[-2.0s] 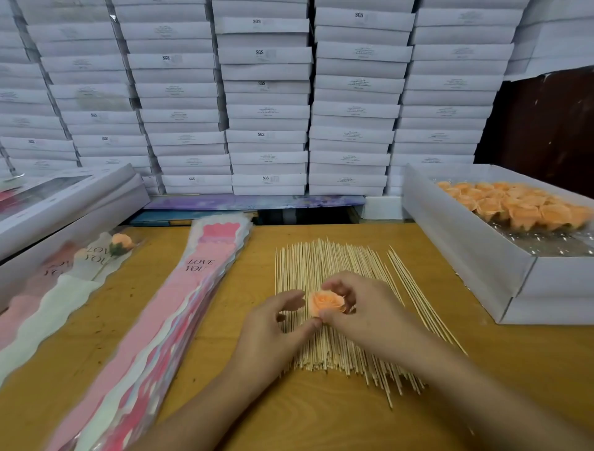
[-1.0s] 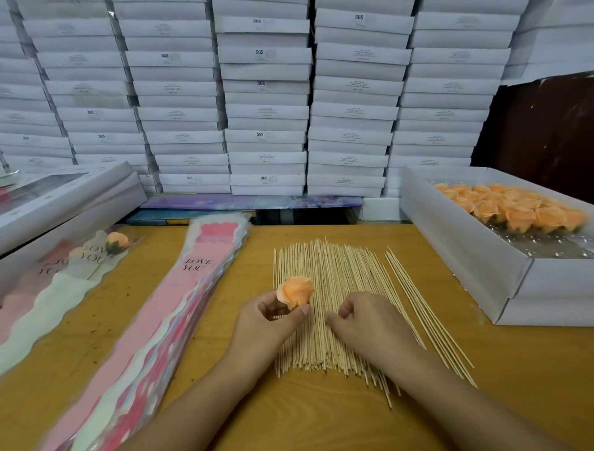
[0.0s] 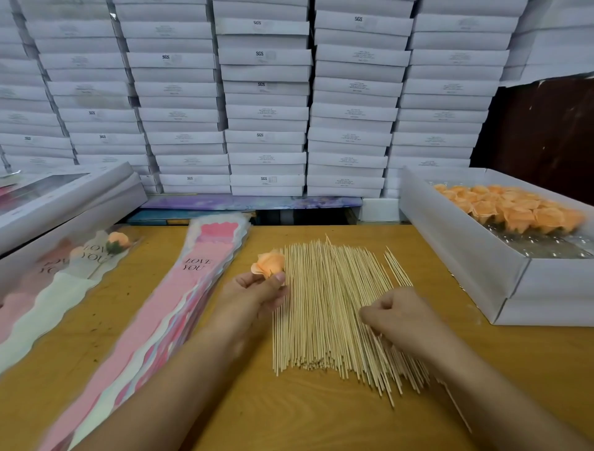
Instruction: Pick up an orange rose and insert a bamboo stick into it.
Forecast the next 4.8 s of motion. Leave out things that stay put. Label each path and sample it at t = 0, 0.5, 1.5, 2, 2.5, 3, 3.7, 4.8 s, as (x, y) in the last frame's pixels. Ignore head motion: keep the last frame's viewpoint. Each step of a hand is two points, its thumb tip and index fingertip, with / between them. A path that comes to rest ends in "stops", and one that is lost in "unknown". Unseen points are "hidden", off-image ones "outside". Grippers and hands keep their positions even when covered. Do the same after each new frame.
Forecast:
orange rose head: (269, 265) (244, 254) (234, 253) (235, 254) (232, 254) (231, 256) (235, 259) (237, 259)
bamboo stick: (363, 312) (381, 289) (365, 298) stops
left hand: (284, 276)/(278, 272) (255, 261)/(264, 260) (246, 258)/(252, 255) (248, 259)/(253, 256) (246, 259)/(250, 255) (246, 260)/(251, 257) (249, 263)/(254, 259) (253, 262)/(257, 259)
right hand: (362, 314)/(376, 337) (396, 306)/(385, 302) (391, 309)/(389, 317) (389, 310)/(386, 319) (388, 308)/(386, 315) (382, 303)/(378, 305) (383, 300)/(388, 325) (373, 298)/(375, 315)

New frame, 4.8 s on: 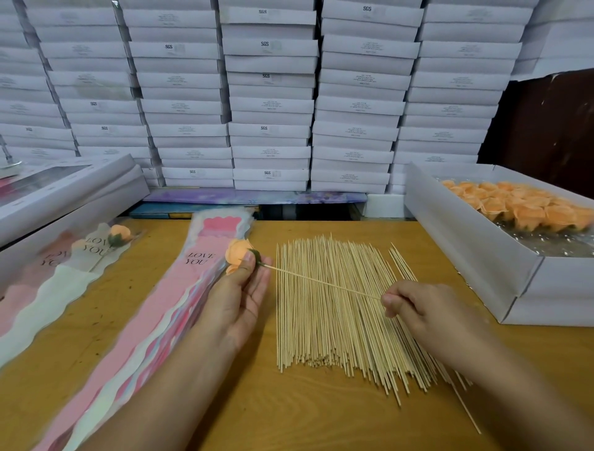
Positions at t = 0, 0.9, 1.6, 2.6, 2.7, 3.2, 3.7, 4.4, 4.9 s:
orange rose head: (241, 254) (242, 255) (273, 196) (398, 170) (403, 176) (415, 185) (415, 184) (406, 187) (423, 191)
bamboo stick: (370, 296) (370, 298) (340, 324) (371, 307) (373, 312) (380, 320) (380, 320) (374, 320) (383, 313)
left hand: (258, 257)/(261, 254) (257, 257)/(261, 255) (281, 261)/(287, 257) (377, 357)/(373, 352) (377, 362)/(372, 355) (385, 367)/(380, 366) (387, 356)/(381, 353) (378, 354)/(370, 345) (268, 255)/(271, 251)
right hand: (380, 295)/(382, 312) (379, 301)/(380, 310) (342, 349)/(344, 357) (377, 286)/(368, 272) (387, 278)/(379, 263) (388, 282)/(379, 264) (386, 292)/(377, 270) (375, 301)/(368, 278) (386, 295)/(378, 273)

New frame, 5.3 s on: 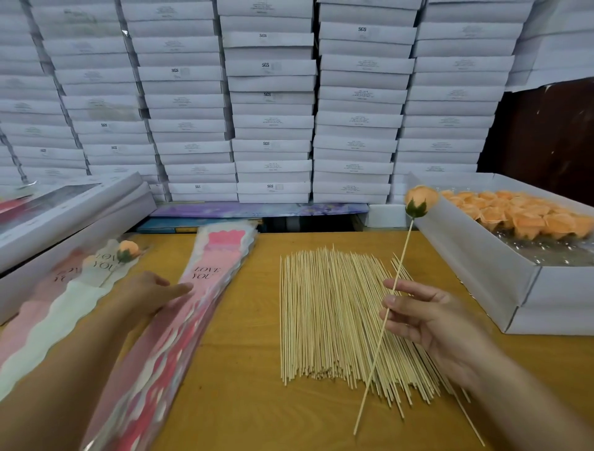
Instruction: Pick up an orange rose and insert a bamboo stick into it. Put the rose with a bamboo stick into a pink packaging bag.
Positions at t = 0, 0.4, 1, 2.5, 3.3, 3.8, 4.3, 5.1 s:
orange rose head: (420, 201) (421, 200) (420, 201) (419, 202) (387, 209) (394, 208) (389, 206) (412, 197)
bamboo stick: (384, 324) (385, 322) (385, 323) (385, 323) (377, 339) (380, 341) (379, 340) (384, 323)
pink LOVE YOU packaging bag: (168, 319) (160, 321) (161, 319) (164, 316) (289, 336) (348, 382) (343, 377) (351, 399)
left hand: (194, 287)/(170, 300) (180, 294)/(167, 293) (164, 294)/(167, 292) (161, 292)/(165, 295) (287, 297)/(298, 284) (343, 351)/(356, 338) (320, 279)/(351, 294) (358, 345)/(361, 337)
right hand: (388, 306)/(379, 285) (388, 307)/(380, 284) (388, 306)/(380, 285) (388, 306)/(380, 285) (374, 318)/(363, 297) (381, 315)/(368, 297) (377, 313)/(363, 295) (388, 302)/(376, 282)

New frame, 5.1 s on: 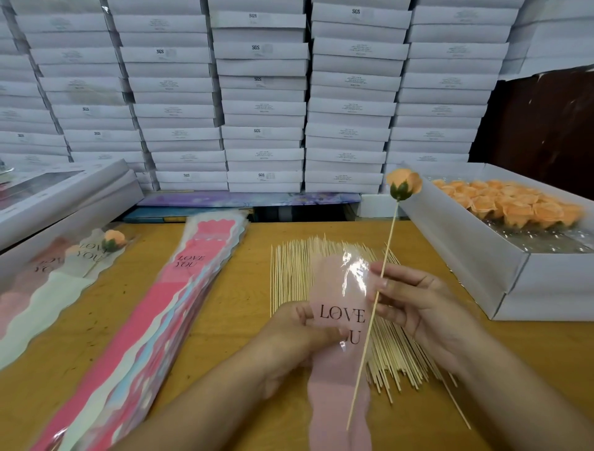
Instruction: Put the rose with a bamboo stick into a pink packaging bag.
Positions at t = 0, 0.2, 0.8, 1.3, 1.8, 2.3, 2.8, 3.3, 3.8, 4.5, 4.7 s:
orange rose head: (404, 183) (410, 182) (375, 192) (369, 194) (367, 185) (365, 189) (413, 128) (450, 72) (393, 105) (347, 150) (336, 155)
bamboo stick: (374, 311) (375, 308) (364, 327) (365, 330) (364, 326) (364, 328) (377, 245) (399, 176) (366, 226) (331, 271) (329, 278)
pink LOVE YOU packaging bag: (340, 386) (347, 387) (325, 401) (320, 397) (320, 402) (308, 404) (305, 412) (302, 412) (303, 413) (313, 409) (310, 409)
left hand: (348, 333)/(351, 325) (347, 362)/(348, 348) (331, 311)/(334, 315) (326, 308)/(332, 312) (325, 308)/(330, 308) (334, 318)/(319, 309) (342, 333)/(323, 319) (337, 329)/(320, 315) (336, 325)/(320, 312) (333, 318)/(323, 313) (331, 318)/(323, 312)
right hand: (378, 289)/(367, 270) (380, 287)/(370, 269) (361, 305)/(350, 286) (361, 311)/(349, 292) (360, 308)/(348, 287) (361, 308)/(350, 284) (376, 224)/(375, 211) (396, 167)/(399, 157) (364, 203)/(364, 189) (326, 246)/(328, 233) (320, 253)/(323, 241)

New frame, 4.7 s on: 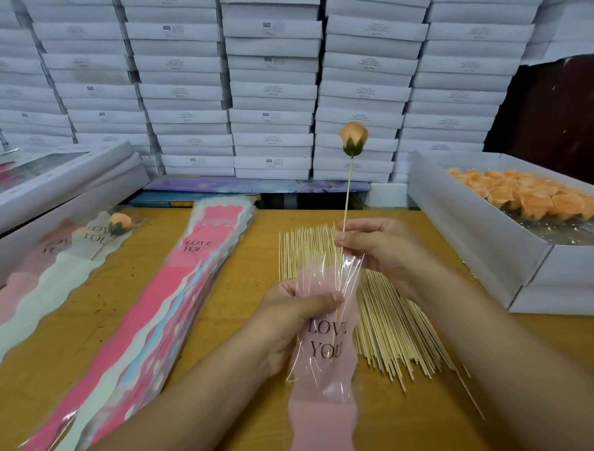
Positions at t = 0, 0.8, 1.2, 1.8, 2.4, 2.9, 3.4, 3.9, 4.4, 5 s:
orange rose head: (354, 138) (354, 150) (350, 167) (346, 196) (336, 211) (341, 232) (342, 243) (329, 271) (323, 287) (324, 297)
bamboo stick: (342, 265) (342, 283) (339, 301) (337, 327) (341, 342) (345, 363) (330, 370) (334, 395) (322, 408) (319, 416)
pink LOVE YOU packaging bag: (323, 395) (325, 398) (326, 399) (326, 400) (327, 401) (325, 408) (316, 402) (325, 412) (315, 412) (317, 411)
left hand: (344, 306)/(337, 299) (350, 305)/(336, 295) (350, 302)/(340, 292) (352, 301)/(338, 295) (349, 297)/(330, 294) (354, 313)/(338, 301) (347, 305)/(334, 295) (343, 302)/(339, 291) (336, 291)/(336, 288) (334, 288)/(328, 285)
right hand: (334, 240)/(336, 227) (339, 222)/(337, 222) (335, 228)/(333, 233) (334, 234)/(335, 236) (330, 237)/(331, 238) (334, 218)/(341, 202) (336, 232)/(336, 224) (322, 250)/(317, 250) (328, 230)/(314, 256) (324, 238)/(310, 247)

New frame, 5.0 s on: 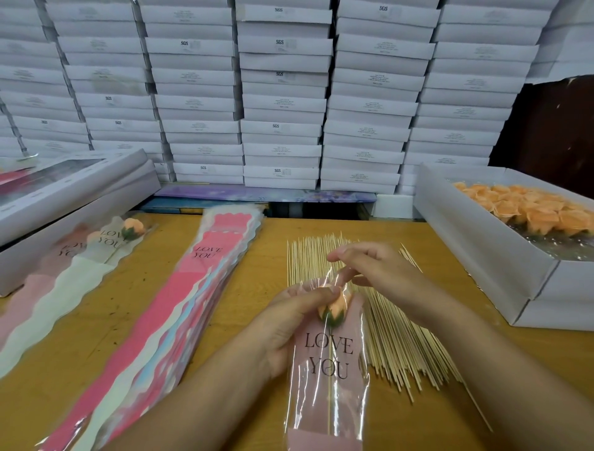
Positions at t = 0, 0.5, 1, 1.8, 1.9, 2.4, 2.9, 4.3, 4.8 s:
orange rose head: (334, 306) (332, 318) (308, 283) (390, 233) (391, 234) (417, 238) (383, 210) (240, 122) (193, 179)
bamboo stick: (329, 423) (324, 433) (333, 383) (366, 329) (368, 330) (381, 332) (369, 304) (202, 208) (146, 249)
pink LOVE YOU packaging bag: (327, 418) (323, 421) (332, 385) (362, 331) (366, 332) (378, 332) (364, 309) (198, 218) (139, 256)
left hand: (344, 297)/(337, 294) (347, 300)/(344, 287) (311, 268)/(310, 257) (370, 347)/(371, 339) (373, 359)/(372, 351) (381, 373)/(383, 362) (379, 344)/(379, 338) (193, 259)/(201, 242) unknown
right hand: (335, 248)/(321, 257) (324, 251)/(312, 267) (320, 336)/(313, 327) (367, 285)/(362, 282) (370, 282)/(365, 282) (400, 259)/(394, 253) (376, 282)/(365, 271) (399, 265)/(383, 266) (397, 270)/(383, 269)

